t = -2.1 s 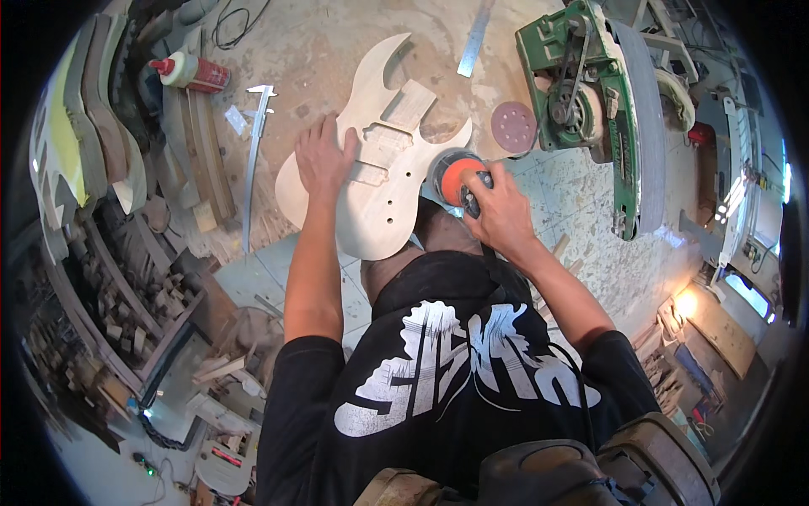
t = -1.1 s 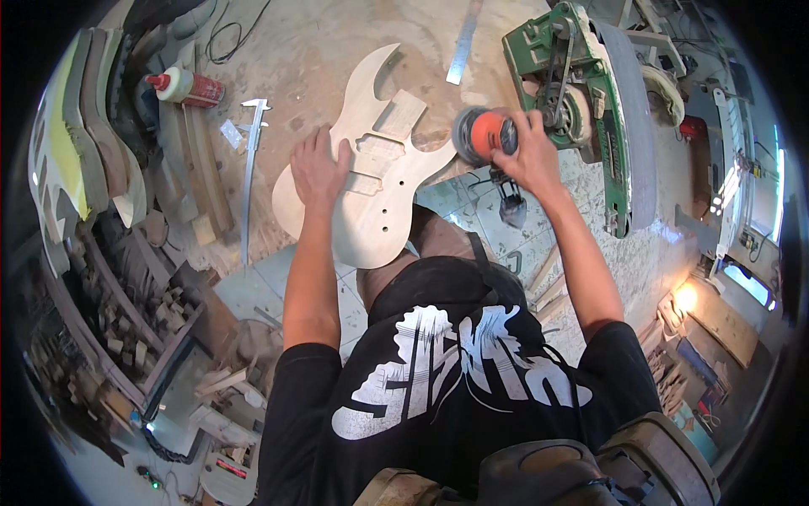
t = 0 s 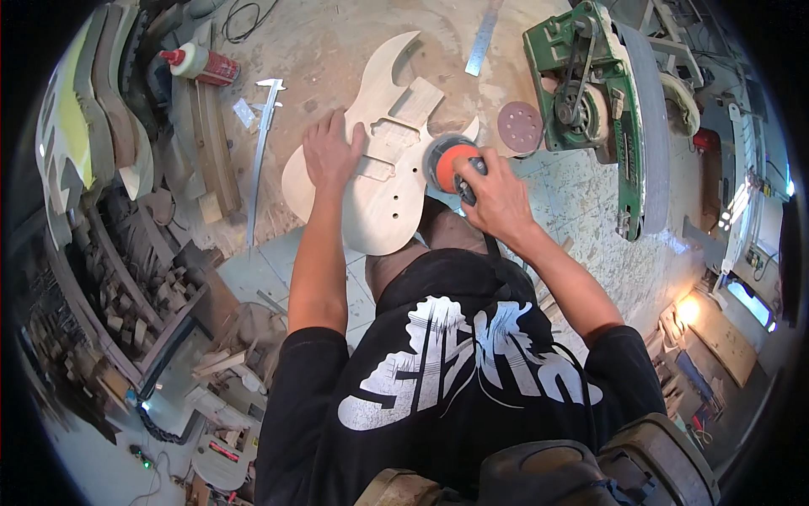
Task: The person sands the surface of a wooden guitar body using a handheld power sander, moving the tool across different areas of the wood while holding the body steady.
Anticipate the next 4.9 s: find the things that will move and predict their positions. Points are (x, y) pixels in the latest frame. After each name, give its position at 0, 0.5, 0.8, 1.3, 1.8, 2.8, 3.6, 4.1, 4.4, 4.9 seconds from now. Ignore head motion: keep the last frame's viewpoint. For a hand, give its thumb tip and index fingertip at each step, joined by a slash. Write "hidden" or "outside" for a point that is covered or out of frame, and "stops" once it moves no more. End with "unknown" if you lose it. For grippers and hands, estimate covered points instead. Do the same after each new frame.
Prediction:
orange and black power sander: (455, 167) (452, 186) (440, 185) (442, 182) (452, 145) (427, 176) (463, 198) (454, 192) (446, 198) (447, 199)
right hand: (468, 201)/(458, 167) (468, 222)/(452, 192) (458, 221)/(440, 189) (459, 213)/(439, 180) (466, 168)/(453, 130) (444, 206)/(426, 171) (482, 222)/(470, 187) (472, 221)/(454, 189) (466, 227)/(446, 197) (466, 227)/(444, 199)

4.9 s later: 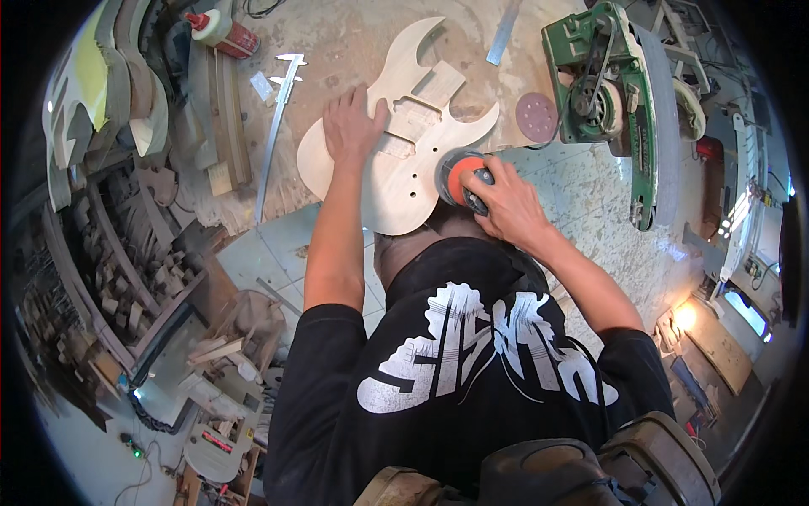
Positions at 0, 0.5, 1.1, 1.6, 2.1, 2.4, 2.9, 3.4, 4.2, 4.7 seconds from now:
orange and black power sander: (466, 180) (480, 188) (467, 179) (475, 190) (466, 161) (482, 170) (463, 155) (447, 172) (461, 154) (526, 165)
right hand: (483, 210)/(464, 179) (495, 219)/(476, 188) (484, 210)/(465, 177) (491, 217)/(472, 184) (486, 198)/(468, 165) (494, 203)/(477, 167) (480, 188)/(463, 155) (467, 199)/(442, 173) (473, 183)/(461, 149) (526, 183)/(548, 152)

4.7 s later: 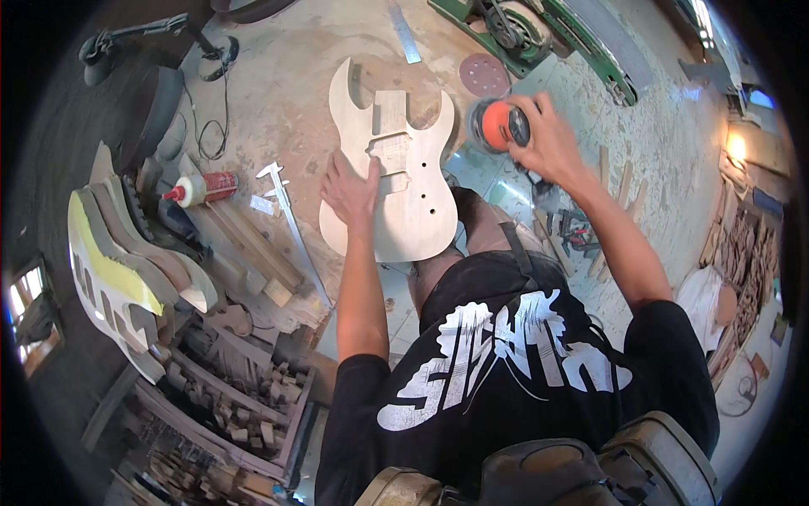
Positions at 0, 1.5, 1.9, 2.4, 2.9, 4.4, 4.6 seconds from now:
orange and black power sander: (499, 125) (469, 156) (470, 150) (461, 164) (469, 94) (459, 117) (449, 130)
left hand: (370, 161)/(334, 153) (386, 171)/(340, 163) stops
right hand: (511, 140)/(507, 101) (473, 176)/(468, 137) (479, 168)/(468, 132) (475, 182)/(467, 143) (482, 106)/(473, 70) (475, 132)/(460, 97) (465, 148)/(443, 117)

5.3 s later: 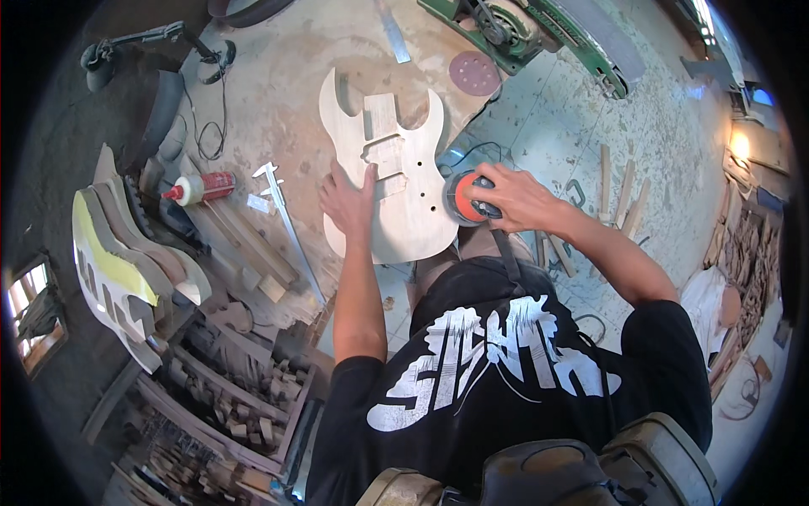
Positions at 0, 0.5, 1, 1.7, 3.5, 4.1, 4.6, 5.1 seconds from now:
orange and black power sander: (471, 197) (453, 176) (444, 183) (440, 152) (466, 151) (504, 189) (467, 186) (425, 134)
pale wooden guitar body with routed cavities: (388, 173) (388, 174) (389, 176) (391, 175) (387, 172) (368, 163) stops
left hand: (374, 168)/(331, 160) (375, 169)/(332, 161) (376, 170)/(332, 163) (377, 170)/(332, 162) (384, 175)/(334, 153) (366, 174)/(316, 164) (363, 172)/(310, 165) (363, 171)/(309, 164)
right hand: (496, 218)/(472, 196) (480, 200)/(454, 175) (472, 207)/(442, 178) (462, 173)/(441, 142) (484, 168)/(464, 137) (519, 212)/(510, 173) (488, 208)/(466, 179) (446, 142)/(415, 114)

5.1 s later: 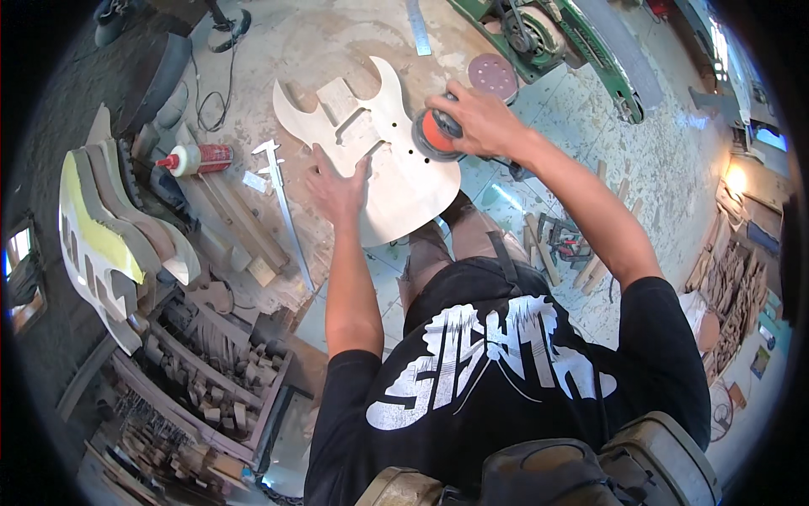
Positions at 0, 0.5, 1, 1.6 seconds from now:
orange and black power sander: (440, 130) (489, 189) (467, 163) (472, 140)
right hand: (459, 141)/(432, 109) (507, 216)/(486, 187) (491, 183)/(468, 151) (486, 155)/(465, 121)

